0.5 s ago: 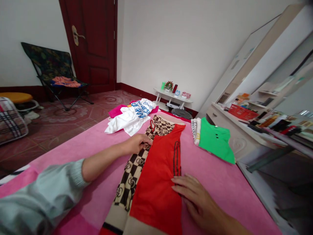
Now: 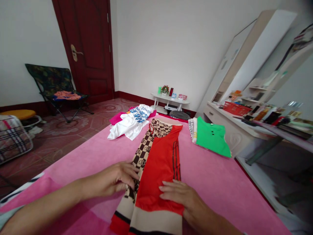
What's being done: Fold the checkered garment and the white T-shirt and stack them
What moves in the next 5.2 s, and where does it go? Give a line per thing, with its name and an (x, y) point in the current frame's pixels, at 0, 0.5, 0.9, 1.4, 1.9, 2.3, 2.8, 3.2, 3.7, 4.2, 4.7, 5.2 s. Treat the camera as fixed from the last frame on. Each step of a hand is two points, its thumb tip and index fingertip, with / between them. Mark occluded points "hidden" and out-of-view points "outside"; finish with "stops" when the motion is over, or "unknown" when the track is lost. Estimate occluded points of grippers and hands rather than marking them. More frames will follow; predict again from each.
red and checkered garment: (155, 168) (160, 154) (162, 147) (163, 148) (163, 145) (161, 144) (162, 149) (160, 160) stops

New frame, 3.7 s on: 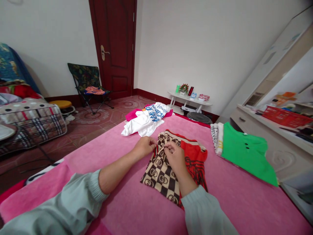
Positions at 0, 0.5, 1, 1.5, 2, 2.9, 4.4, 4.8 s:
red and checkered garment: (173, 167) (173, 168) (172, 168) (173, 168) (176, 168) (176, 167) (180, 171) (179, 171)
left hand: (155, 146)/(158, 147) (161, 155)/(163, 155) (164, 144)/(165, 149) (161, 153)/(163, 152) (160, 135)/(160, 132) (163, 136)/(161, 134) (192, 160)/(198, 161) (204, 151)/(207, 149)
right hand: (165, 148)/(164, 147) (169, 146)/(169, 144) (169, 146)/(167, 142) (170, 146)/(169, 143) (158, 155)/(157, 151) (158, 155)/(157, 151) (212, 146)/(211, 144) (212, 150)/(212, 148)

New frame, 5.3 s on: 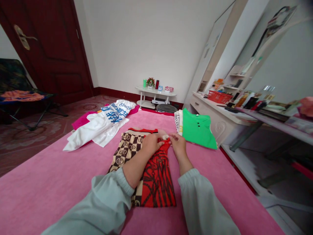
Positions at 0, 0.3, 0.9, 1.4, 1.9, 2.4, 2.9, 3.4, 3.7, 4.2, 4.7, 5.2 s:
red and checkered garment: (145, 166) (145, 167) (145, 168) (144, 166) (144, 166) (145, 166) (145, 166) (142, 167) (137, 167) (127, 173) (139, 146) (161, 174)
left hand: (163, 142)/(161, 141) (161, 141)/(160, 142) (160, 139)/(159, 141) (159, 139)/(158, 141) (154, 133)/(152, 130) (159, 142)/(166, 138) (146, 139)/(149, 134) (117, 170)/(115, 166) (121, 187)/(125, 174) (117, 177)/(117, 169) (156, 180)/(161, 172) (155, 167)/(157, 167)
right hand: (171, 137)/(169, 135) (170, 137)/(167, 132) (167, 135)/(166, 136) (165, 142)/(162, 143) (163, 144)/(159, 141) (166, 137)/(165, 135) (163, 143)/(160, 141) (160, 141)/(160, 142) (120, 138)/(130, 139) unknown

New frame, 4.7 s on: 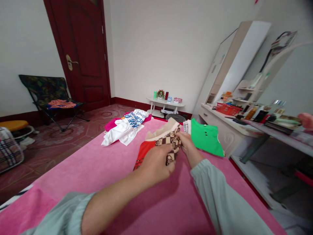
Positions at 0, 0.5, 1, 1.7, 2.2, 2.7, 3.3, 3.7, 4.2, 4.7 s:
red and checkered garment: (159, 144) (173, 168) (170, 165) (169, 162) (171, 165) (171, 165) (170, 167) (170, 168) (171, 166) (168, 165)
left hand: (172, 165)/(176, 160) (169, 162)/(171, 163) (157, 140)/(156, 137) (159, 142)/(162, 135) (166, 162)/(159, 150) (169, 162)/(169, 158) (181, 167)/(179, 156) (181, 167)/(179, 156) (181, 166)/(179, 156) (153, 156)/(152, 151)
right hand: (175, 135)/(175, 136) (190, 154)/(186, 151) (151, 186)/(148, 174) (167, 164)/(163, 165) (177, 163)/(181, 155) (177, 161)/(174, 155) (186, 150)/(186, 146) (185, 146)/(186, 143) (182, 153)/(183, 145) (187, 167)/(194, 172)

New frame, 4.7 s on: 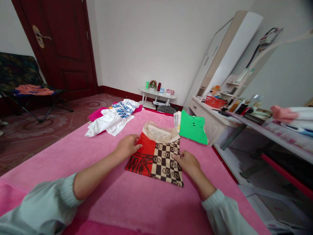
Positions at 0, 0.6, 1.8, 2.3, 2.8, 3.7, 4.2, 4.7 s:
red and checkered garment: (157, 153) (158, 154) (167, 156) (184, 137) (194, 125) (192, 128) stops
left hand: (142, 146)/(141, 141) (144, 149)/(140, 149) (168, 127)/(170, 122) (153, 127)/(153, 125) (154, 127)/(154, 126) (155, 128)/(155, 126) stops
right hand: (175, 155)/(180, 159) (173, 152)/(176, 141) (168, 147)/(166, 139) unknown

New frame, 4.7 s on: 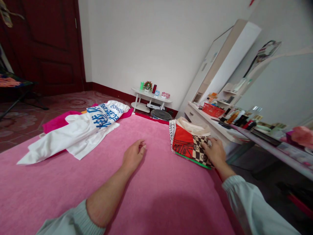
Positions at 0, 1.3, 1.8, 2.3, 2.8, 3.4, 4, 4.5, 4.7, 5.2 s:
left hand: (144, 146)/(145, 141) (144, 147)/(145, 141) (146, 152)/(148, 147) (149, 179)/(146, 162) (147, 182)/(145, 165) (147, 182)/(145, 165) unknown
right hand: (202, 142)/(207, 138) (188, 147)/(193, 141) (170, 161)/(175, 150) (154, 185)/(156, 172) (158, 184)/(156, 175) stops

